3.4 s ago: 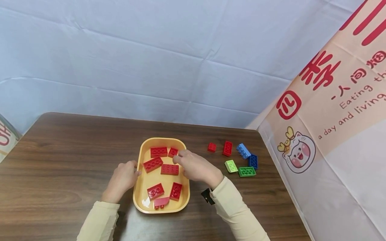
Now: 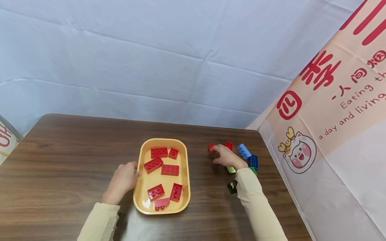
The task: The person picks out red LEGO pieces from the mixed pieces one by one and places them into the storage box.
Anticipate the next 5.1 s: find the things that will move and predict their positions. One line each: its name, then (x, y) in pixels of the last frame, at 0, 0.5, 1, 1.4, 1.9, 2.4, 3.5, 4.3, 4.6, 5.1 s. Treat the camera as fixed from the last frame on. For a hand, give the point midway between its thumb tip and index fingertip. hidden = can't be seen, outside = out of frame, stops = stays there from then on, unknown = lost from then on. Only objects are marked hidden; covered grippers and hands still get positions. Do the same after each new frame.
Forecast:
small square red LEGO brick: (212, 147) (212, 150) (212, 151) (212, 152) (213, 156) (214, 158) (214, 160) (218, 157) (220, 157) (214, 158)

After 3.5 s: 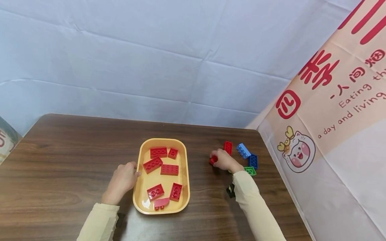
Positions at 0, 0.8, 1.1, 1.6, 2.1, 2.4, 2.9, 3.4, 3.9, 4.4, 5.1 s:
small square red LEGO brick: (213, 159) (218, 157) (219, 156) (213, 158) (200, 162) (191, 166) (178, 179) (170, 179) stops
right hand: (216, 162) (219, 160) (220, 159) (214, 160) (201, 165) (192, 169) (185, 176) (185, 176) (194, 172) (212, 160) (228, 153)

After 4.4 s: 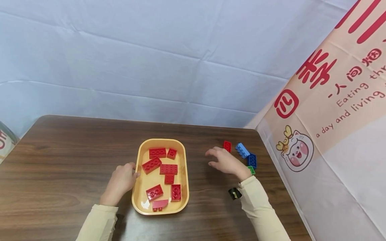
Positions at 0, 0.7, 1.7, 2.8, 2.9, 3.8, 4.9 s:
tall rectangular red LEGO brick: (227, 147) (226, 150) (223, 152) (220, 158) stops
right hand: (211, 160) (227, 152) (226, 157) (223, 157) (223, 157) (220, 161) (220, 159)

